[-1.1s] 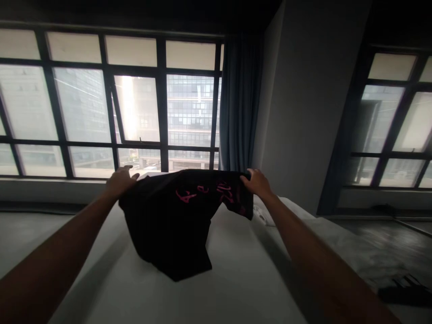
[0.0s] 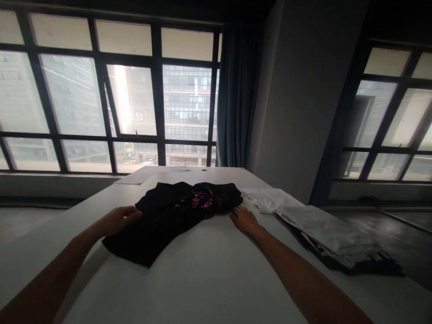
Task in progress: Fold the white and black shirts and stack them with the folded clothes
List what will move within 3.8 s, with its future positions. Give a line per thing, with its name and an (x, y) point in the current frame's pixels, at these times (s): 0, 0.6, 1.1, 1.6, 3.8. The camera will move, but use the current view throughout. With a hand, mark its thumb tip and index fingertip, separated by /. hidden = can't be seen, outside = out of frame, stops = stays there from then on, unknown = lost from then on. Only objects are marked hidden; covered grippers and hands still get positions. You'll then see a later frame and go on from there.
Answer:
black T-shirt with pink lettering: (181, 209) (178, 207) (176, 207) (192, 218) (194, 234)
left hand: (143, 214)/(141, 222) (177, 230)/(178, 233) (170, 210)/(169, 216) (179, 226)/(183, 231) (165, 207)/(159, 200)
right hand: (231, 214)/(231, 212) (229, 214)/(225, 197) (219, 196)/(214, 190) (261, 203)/(255, 203) (223, 203)/(227, 197)

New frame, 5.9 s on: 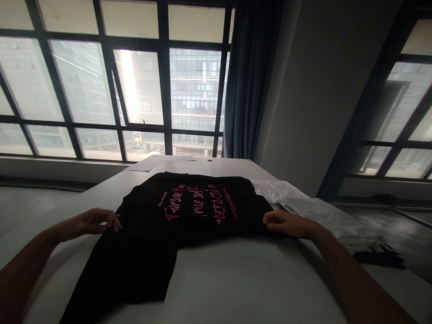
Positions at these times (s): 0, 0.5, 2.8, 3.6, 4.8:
black T-shirt with pink lettering: (188, 214) (192, 200) (194, 222) (188, 219) (193, 220)
left hand: (109, 230)/(106, 232) (134, 194)/(130, 196) (132, 207)/(127, 208) (131, 213)/(134, 201) unknown
right hand: (266, 230)/(266, 230) (257, 202)/(260, 200) (279, 229)/(275, 224) (194, 210)/(197, 209) (164, 205)/(170, 200)

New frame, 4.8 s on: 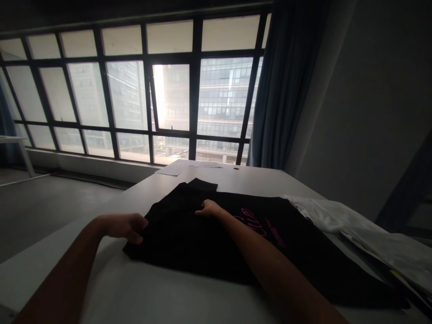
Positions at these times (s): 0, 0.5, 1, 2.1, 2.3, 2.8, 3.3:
right hand: (196, 215)/(201, 209) (198, 209)/(201, 205) (197, 209)/(201, 204) (336, 263)/(330, 255) (325, 240)/(320, 236) (294, 242)/(288, 228) (292, 247)/(288, 232)

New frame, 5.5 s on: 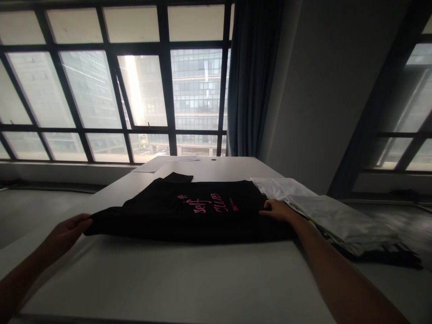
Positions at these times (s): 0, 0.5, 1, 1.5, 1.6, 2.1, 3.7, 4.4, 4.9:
right hand: (261, 212)/(264, 209) (262, 213)/(264, 210) (268, 212)/(265, 205) (256, 212)/(256, 210) (255, 213)/(256, 210) (263, 210)/(262, 210) (242, 215)/(241, 207) (244, 216)/(242, 208) (246, 216)/(243, 209)

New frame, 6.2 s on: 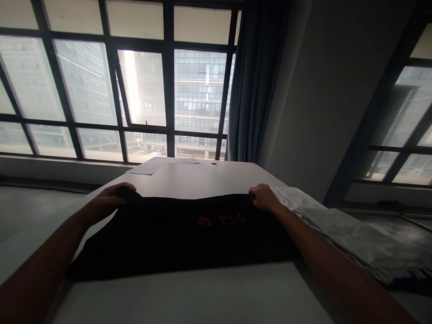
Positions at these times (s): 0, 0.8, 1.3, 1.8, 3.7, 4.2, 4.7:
left hand: (126, 201)/(136, 192) (140, 202)/(136, 199) (139, 197)/(138, 195) (136, 198)/(139, 195) (97, 241)/(103, 243) (93, 238)/(90, 233) (95, 243)/(95, 240)
right hand: (253, 202)/(250, 199) (264, 202)/(268, 201) (264, 200)/(263, 199) (247, 209)/(247, 202) (288, 232)/(286, 231) (300, 244)/(294, 233) (303, 243)/(293, 224)

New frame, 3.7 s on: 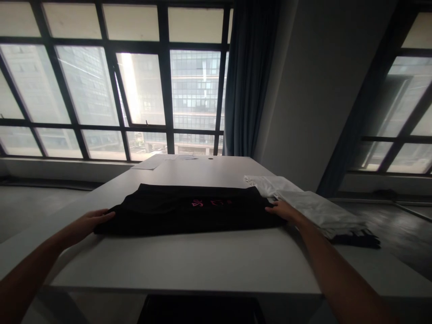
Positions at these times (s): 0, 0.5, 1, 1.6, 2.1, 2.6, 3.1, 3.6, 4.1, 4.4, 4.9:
black T-shirt with pink lettering: (192, 209) (194, 208) (193, 211) (193, 211) (191, 210) (191, 215) (191, 211) (207, 199) (217, 197) (213, 196) (212, 207)
left hand: (116, 213)/(119, 218) (112, 214)/(108, 212) (113, 217)/(113, 216) (150, 224)/(160, 213) (146, 222)/(155, 213) (130, 230)/(136, 220) (134, 209)/(138, 216) (176, 169)/(178, 171) (195, 176)/(195, 177) (222, 227)/(224, 212) (192, 216)/(196, 219)
right hand: (266, 209)/(266, 209) (275, 217)/(272, 211) (277, 216)/(272, 203) (250, 214)/(249, 206) (236, 191)/(237, 192) (175, 187)/(177, 185) (167, 181)/(169, 180) (211, 162)/(213, 162) (231, 187)/(237, 191) (242, 198)/(246, 198) (246, 220)/(253, 219)

